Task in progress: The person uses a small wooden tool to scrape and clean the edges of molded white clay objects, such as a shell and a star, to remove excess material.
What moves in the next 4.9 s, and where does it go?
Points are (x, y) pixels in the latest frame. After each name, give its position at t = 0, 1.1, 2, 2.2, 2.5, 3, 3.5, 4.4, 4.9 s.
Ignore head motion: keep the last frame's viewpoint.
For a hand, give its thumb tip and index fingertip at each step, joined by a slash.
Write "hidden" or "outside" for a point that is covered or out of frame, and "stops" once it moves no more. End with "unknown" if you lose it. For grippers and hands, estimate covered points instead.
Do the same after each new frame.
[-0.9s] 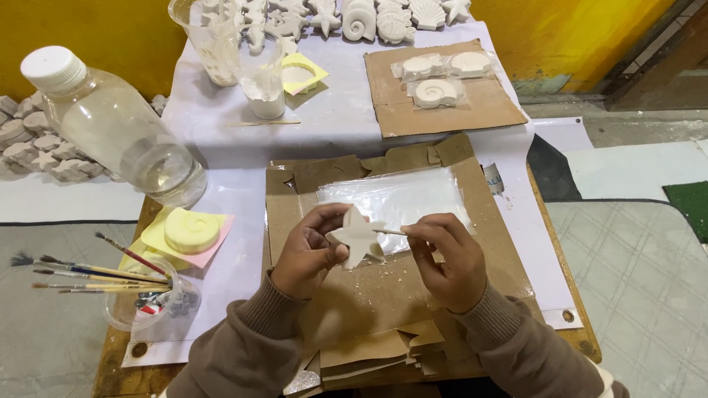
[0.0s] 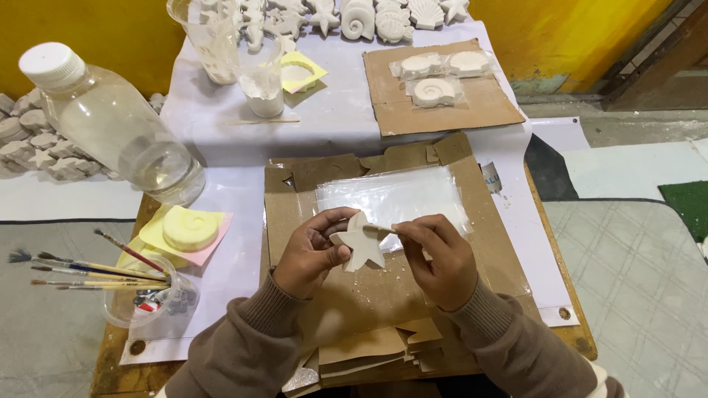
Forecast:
white clay star: (360, 241) (347, 229) (344, 222) (346, 223) (353, 233) (355, 245) (355, 244) (355, 216) (346, 227)
small flat wooden scraping stick: (383, 229) (376, 245) (371, 245) (371, 243) (384, 230) (383, 239) (382, 244) (400, 206) (399, 218)
left hand: (350, 249)/(351, 209) (332, 235)/(337, 201) (325, 229)/(328, 198) (326, 230)/(331, 201) (334, 240)/(342, 207) (337, 246)/(353, 217) (334, 247)/(350, 216) (328, 207)/(352, 204) (327, 230)/(355, 217)
right hand: (406, 233)/(396, 226) (398, 241)/(389, 239) (394, 243)/(385, 241) (394, 240)/(383, 238) (408, 227)/(397, 225) (405, 230)/(393, 232) (402, 233)/(390, 237) (415, 215)/(408, 205) (414, 223)/(407, 213)

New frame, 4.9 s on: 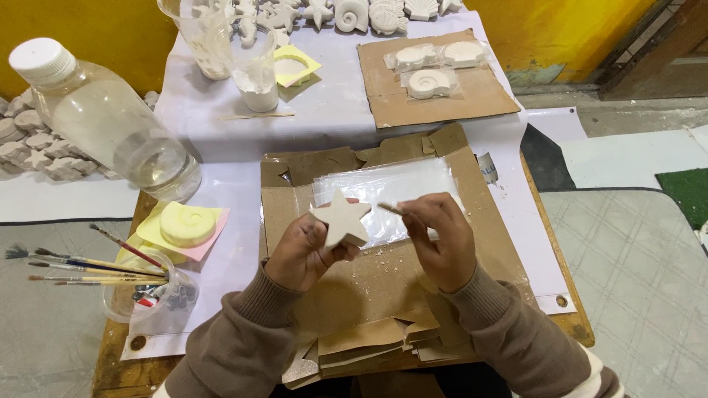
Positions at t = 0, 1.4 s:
small flat wooden scraping stick: (394, 209) (376, 237)
left hand: (323, 222)/(351, 209) (332, 236)/(351, 201)
right hand: (409, 214)/(402, 203) (400, 227)/(388, 230)

